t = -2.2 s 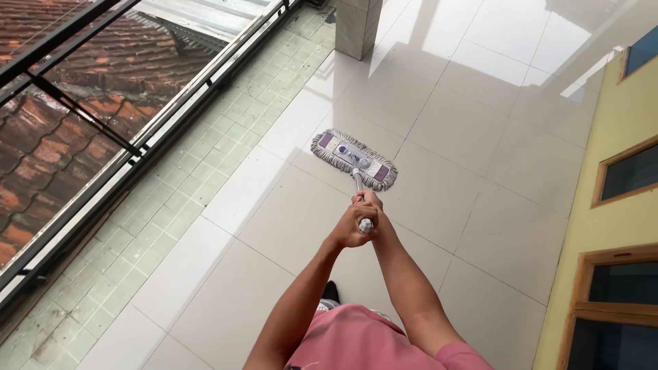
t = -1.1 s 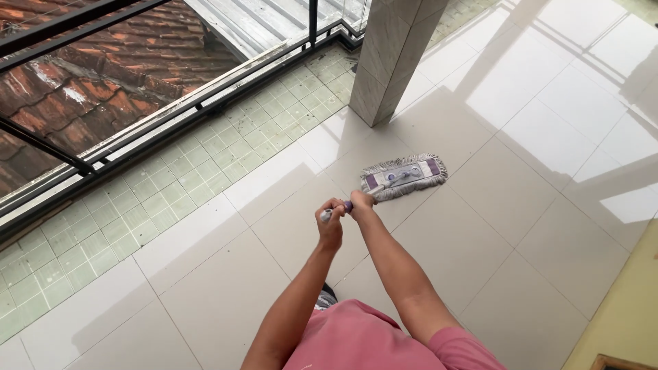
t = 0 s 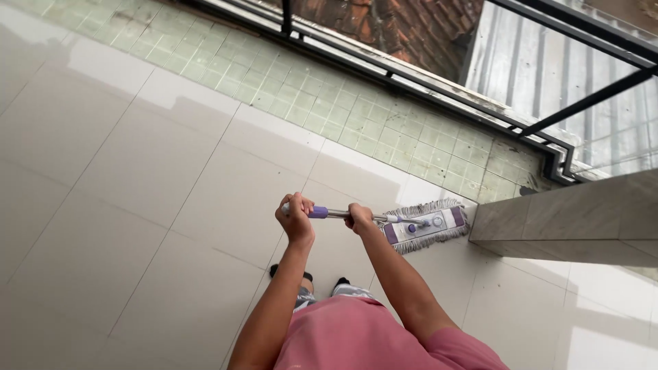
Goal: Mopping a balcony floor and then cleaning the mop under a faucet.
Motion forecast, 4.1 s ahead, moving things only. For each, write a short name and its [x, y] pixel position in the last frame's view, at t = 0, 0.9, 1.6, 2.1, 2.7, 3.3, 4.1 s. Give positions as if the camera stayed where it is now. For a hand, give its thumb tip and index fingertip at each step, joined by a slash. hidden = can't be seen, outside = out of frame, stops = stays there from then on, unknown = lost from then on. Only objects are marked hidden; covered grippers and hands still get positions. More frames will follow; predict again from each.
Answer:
purple and white flat mop: [395, 219] [117, 140] outside outside outside outside outside
left hand: [298, 195]/[297, 209] [58, 167]/[71, 187] outside outside outside outside outside
right hand: [352, 208]/[351, 212] [143, 156]/[149, 160] outside outside outside outside [4, 20]/[3, 19]

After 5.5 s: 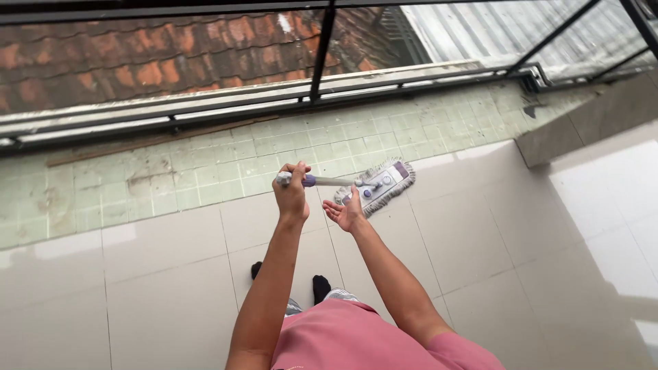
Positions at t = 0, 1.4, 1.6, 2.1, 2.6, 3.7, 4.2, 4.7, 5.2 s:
purple and white flat mop: [359, 183] outside outside outside outside hidden outside outside outside
left hand: [304, 164]/[303, 176] outside outside outside outside unknown
right hand: [353, 185]/[345, 202] outside outside outside outside outside outside outside outside

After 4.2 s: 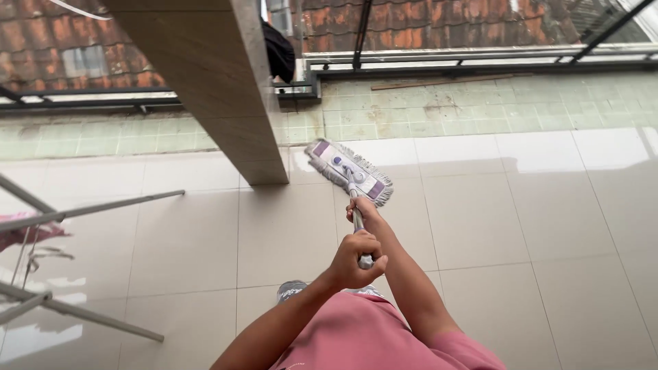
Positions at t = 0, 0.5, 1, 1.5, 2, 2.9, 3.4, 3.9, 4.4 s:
purple and white flat mop: [352, 185] [423, 197] [458, 350] outside outside outside outside outside outside
left hand: [385, 260]/[372, 265] [382, 222]/[378, 212] [475, 289]/[465, 278] [637, 368]/outside outside outside outside outside outside
right hand: [350, 205]/[352, 202] [407, 205]/[404, 208] [448, 321]/[448, 326] outside [654, 338]/[656, 335] outside outside outside outside

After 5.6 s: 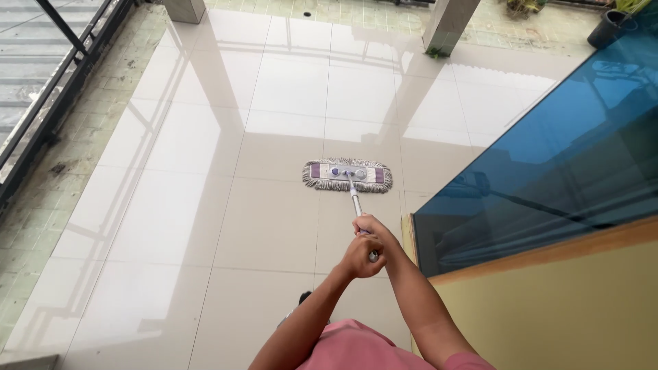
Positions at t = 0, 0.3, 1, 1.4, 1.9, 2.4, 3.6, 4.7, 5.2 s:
purple and white flat mop: [353, 189] [348, 119] [344, 5] outside outside outside outside outside outside
left hand: [380, 257]/[372, 257] [371, 175]/[364, 174] [353, 17]/[348, 18] outside outside outside outside outside outside
right hand: [356, 227]/[357, 224] [351, 165]/[353, 160] [343, 47]/[344, 47] [341, 14]/[343, 14] outside outside [462, 24]/[461, 26] outside outside

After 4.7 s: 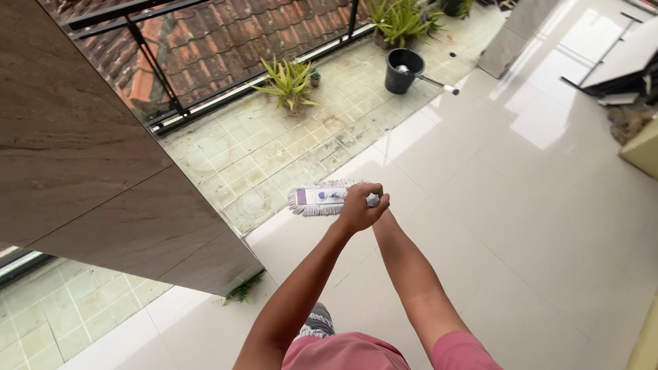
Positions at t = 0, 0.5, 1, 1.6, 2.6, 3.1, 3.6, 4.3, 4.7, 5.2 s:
purple and white flat mop: [334, 197] [293, 48] outside outside outside outside outside outside [268, 18] [258, 62]
left hand: [387, 195]/[378, 202] [358, 83]/[344, 90] [353, 26]/[341, 26] [272, 34]/[262, 32] [293, 78]/[284, 77] [303, 82]/[295, 81] [308, 82]/[299, 80] [324, 97]/[315, 95] [334, 119]/[326, 118] [322, 152]/[315, 153]
right hand: [338, 172]/[331, 174] [293, 87]/[296, 88] outside [228, 13]/outside [255, 64]/[256, 58] [265, 68]/[263, 63] [269, 63]/[265, 54] [286, 78]/[283, 71] [298, 100]/[296, 92] [295, 136]/[294, 132]

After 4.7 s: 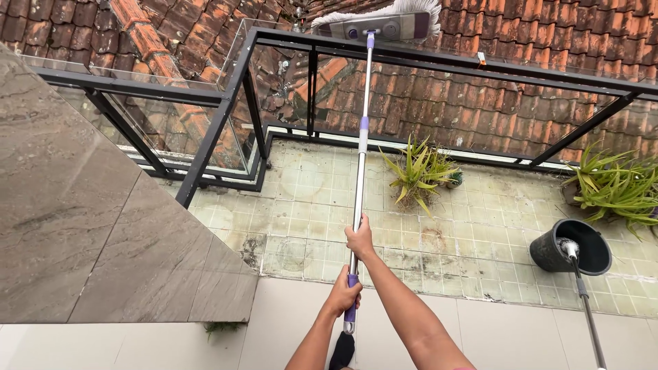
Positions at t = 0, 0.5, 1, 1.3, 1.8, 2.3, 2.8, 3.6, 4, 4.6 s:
purple and white flat mop: [363, 135] [352, 152] [352, 161] [352, 164] [340, 168] [339, 165] [346, 173] stops
left hand: [362, 283]/[356, 272] [350, 280]/[344, 272] [345, 258]/[340, 245] [340, 249]/[334, 235] [325, 252]/[322, 239] [322, 257]/[320, 247] [321, 255]/[314, 244] [360, 214]/[357, 204] [454, 275]/[455, 267] outside/[634, 365]
right hand: [347, 226]/[356, 213] [341, 238]/[346, 232] [341, 237]/[346, 236] [336, 234]/[342, 232] [330, 233]/[334, 229] [329, 230]/[333, 226] [327, 235]/[342, 228] [378, 213]/[376, 211] [484, 284]/[481, 280] outside

